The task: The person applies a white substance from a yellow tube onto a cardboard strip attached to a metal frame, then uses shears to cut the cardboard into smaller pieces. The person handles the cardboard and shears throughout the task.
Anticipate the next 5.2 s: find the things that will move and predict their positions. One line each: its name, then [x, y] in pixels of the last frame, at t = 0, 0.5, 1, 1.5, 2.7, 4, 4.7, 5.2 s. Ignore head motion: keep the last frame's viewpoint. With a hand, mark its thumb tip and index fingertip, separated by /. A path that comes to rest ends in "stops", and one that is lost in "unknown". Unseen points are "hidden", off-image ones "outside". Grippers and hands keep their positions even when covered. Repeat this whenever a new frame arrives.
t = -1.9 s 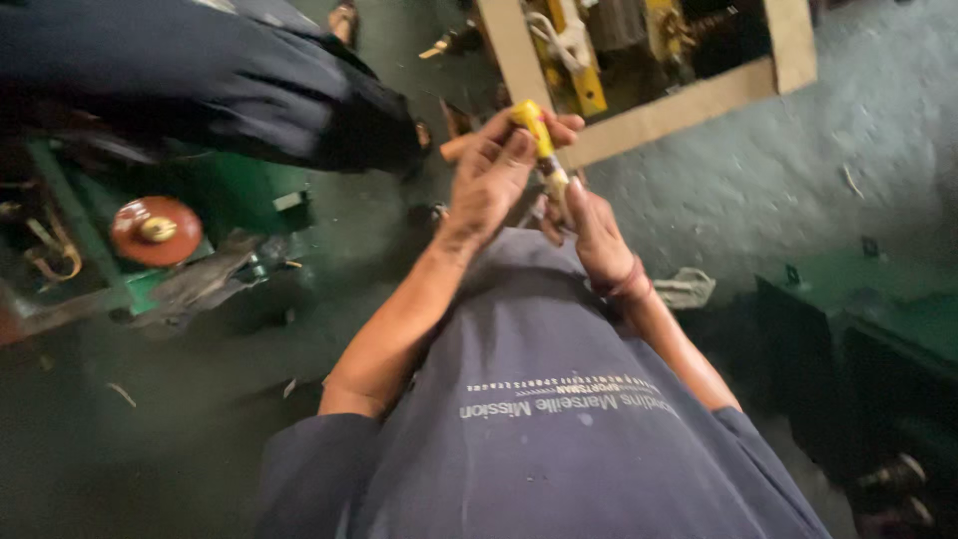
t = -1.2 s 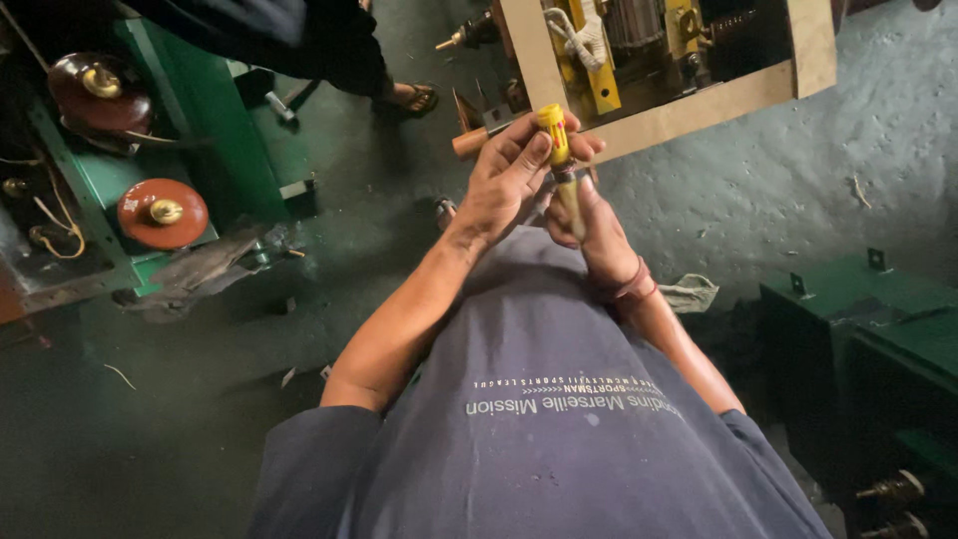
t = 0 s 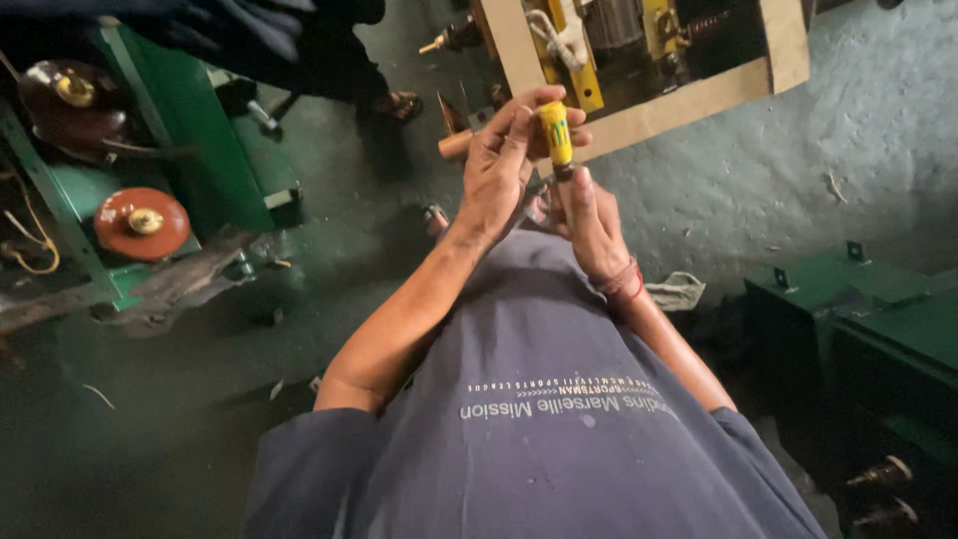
yellow and white glue tube: [561, 159] [563, 152] [557, 140] [566, 133] [554, 151] [495, 141] [505, 156] [521, 170]
left hand: [520, 122]/[556, 101] [542, 127]/[574, 101] [549, 130]/[565, 93] [571, 144]/[568, 85] [532, 130]/[548, 88] [467, 117]/[470, 88] [478, 133]/[474, 108] [499, 146]/[493, 120]
right hand: [586, 174]/[553, 205] [579, 172]/[558, 205] [566, 171]/[548, 169] [568, 174]/[565, 156] [554, 182]/[568, 176] [623, 180]/[582, 199] [537, 216]/[550, 190] [541, 203]/[547, 200]

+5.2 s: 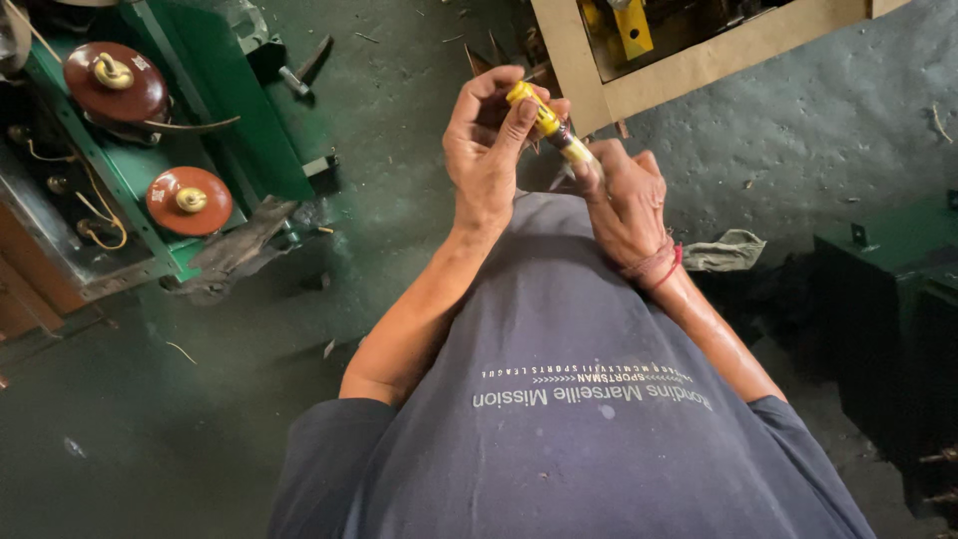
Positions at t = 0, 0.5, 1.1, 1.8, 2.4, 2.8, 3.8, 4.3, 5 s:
yellow and white glue tube: [554, 130] [550, 127] [551, 118] [552, 123] [530, 112] [536, 112] [562, 131] [563, 150] [529, 128]
left hand: [527, 105]/[520, 74] [527, 100]/[531, 61] [525, 94]/[540, 56] [516, 80]/[537, 66] [482, 70]/[497, 47] [482, 68]/[502, 53] [539, 99]/[562, 91] [525, 96]/[552, 78] [471, 82]/[498, 70]
right hand: [577, 165]/[584, 161] [582, 164]/[576, 177] [578, 153]/[579, 169] [583, 140]/[579, 174] [639, 112]/[580, 147] [586, 166]/[595, 155] [571, 164]/[589, 173] [593, 139]/[559, 186] [572, 197]/[589, 179]

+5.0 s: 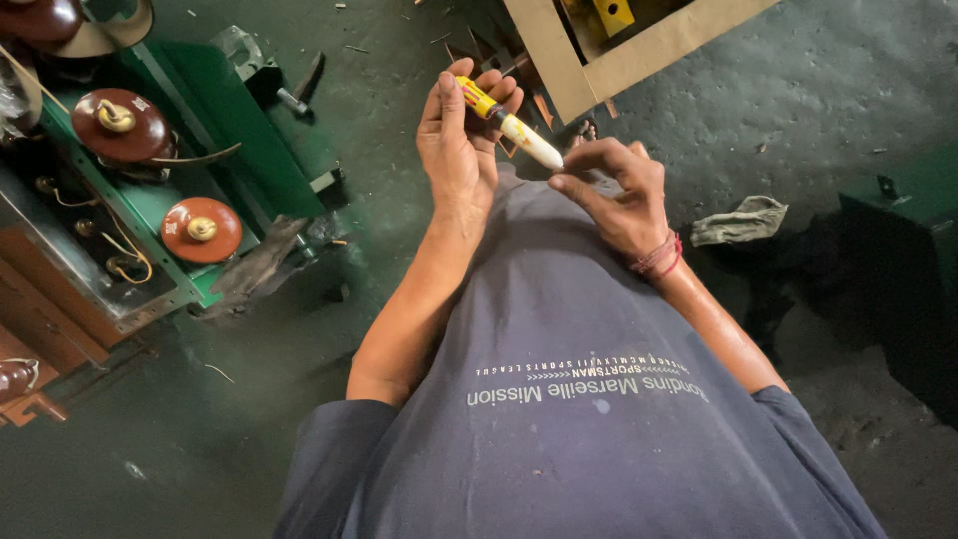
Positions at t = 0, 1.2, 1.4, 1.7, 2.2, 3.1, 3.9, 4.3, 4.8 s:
yellow and white glue tube: [506, 121] [692, 71] [694, 65] [692, 81] [723, 65] [692, 154] [598, 124] [585, 131] [588, 129]
left hand: [442, 83]/[468, 67] [620, 120]/[624, 82] [617, 122]/[620, 85] [613, 126]/[620, 88] [619, 135]/[623, 97] [621, 135]/[631, 106] [583, 157]/[588, 114] [576, 136]/[589, 121] [586, 139]/[590, 111]
right hand: [557, 185]/[571, 166] [675, 61]/[692, 52] [678, 58]/[695, 48] [676, 71]/[694, 63] [695, 55]/[716, 48] [671, 144]/[682, 147] [631, 117]/[627, 99] [612, 120]/[611, 101] [599, 135]/[617, 111]

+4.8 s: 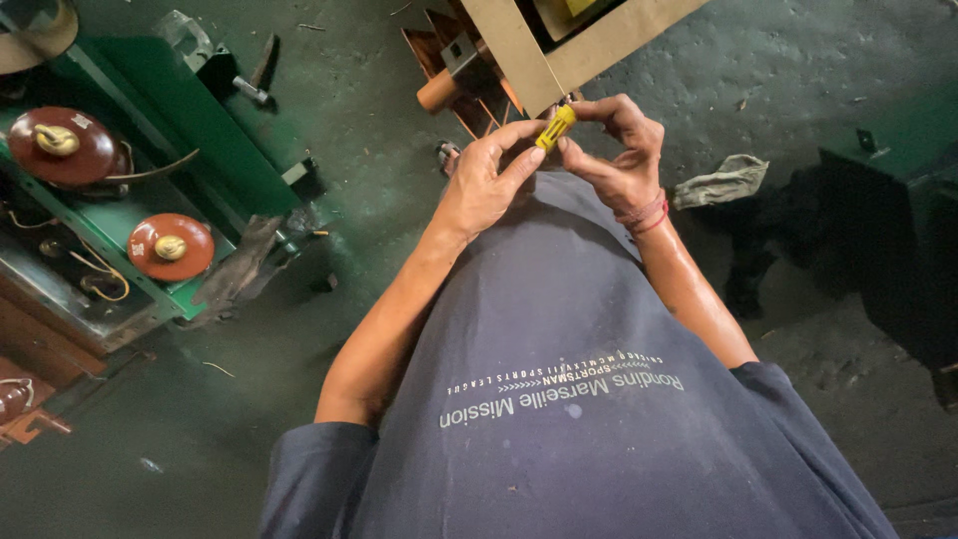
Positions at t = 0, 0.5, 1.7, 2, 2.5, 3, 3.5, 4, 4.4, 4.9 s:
yellow and white glue tube: [549, 135] [551, 142] [519, 150] [518, 158] [503, 157] [487, 160] [493, 154] [493, 149] [498, 148] [505, 146]
left hand: [547, 149]/[550, 116] [545, 154]/[552, 133] [513, 137]/[542, 124] [506, 132]/[537, 101] [500, 126]/[525, 95] [488, 125]/[503, 81] [487, 137]/[495, 73] [478, 126]/[503, 79] [478, 126]/[505, 83] [474, 130]/[490, 72]
right hand: [561, 140]/[578, 113] [575, 130]/[574, 122] [574, 140]/[578, 135] [573, 140]/[577, 135] [572, 144]/[578, 137] [567, 144]/[572, 139] [538, 180]/[526, 180] [507, 205]/[499, 193] [507, 208]/[507, 181] [510, 193]/[520, 171]

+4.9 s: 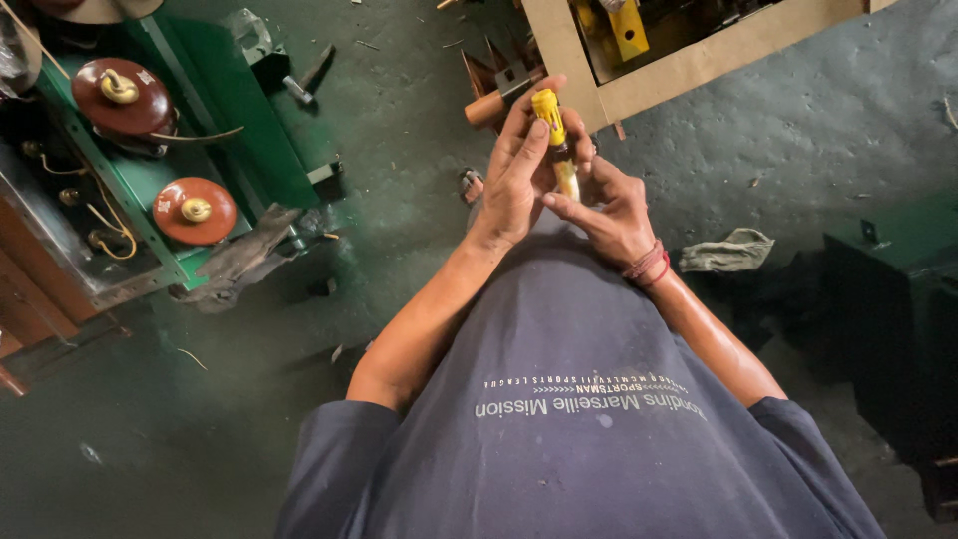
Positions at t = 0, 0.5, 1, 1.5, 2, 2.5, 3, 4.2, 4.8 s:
yellow and white glue tube: [558, 147] [554, 150] [565, 150] [566, 168] [608, 142] [619, 141] [632, 167] [682, 182] [694, 181]
left hand: [539, 119]/[561, 73] [539, 118]/[556, 85] [558, 133]/[561, 80] [555, 129]/[564, 95] [571, 182]/[574, 166] [563, 181]/[563, 169] [559, 180]/[555, 176] [589, 156]/[593, 114] [587, 136]/[590, 98]
right hand: [552, 197]/[563, 179] [546, 198]/[565, 174] [559, 203]/[559, 163] [586, 162]/[548, 210] [625, 139]/[584, 167] [619, 141]/[578, 156] [595, 174]/[593, 175] [657, 164]/[665, 160] [674, 162]/[677, 161]

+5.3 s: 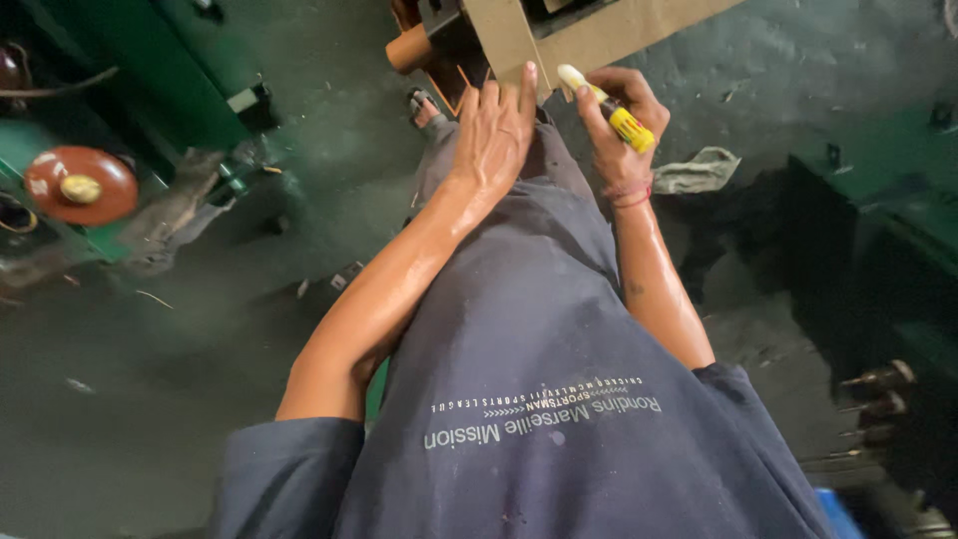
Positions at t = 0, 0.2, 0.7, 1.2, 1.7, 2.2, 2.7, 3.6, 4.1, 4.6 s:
yellow and white glue tube: [606, 106] [584, 86] [599, 89] [603, 87] [613, 138] [624, 145] [587, 82] [609, 112] [619, 90] [605, 99]
left hand: [514, 119]/[525, 62] [520, 131]/[521, 60] [518, 134]/[523, 63] [512, 127]/[527, 62] [531, 96]/[527, 59] [527, 96]/[525, 67] [523, 114]/[519, 77] [509, 109]/[522, 58] stops
right hand: [585, 88]/[594, 83] [560, 68]/[569, 59] [561, 82]/[575, 74] [566, 81]/[581, 73] [587, 126]/[599, 121] [601, 130]/[607, 127] [563, 65]/[571, 58] [582, 95]/[599, 90] [594, 68]/[612, 66] [580, 77]/[601, 72]

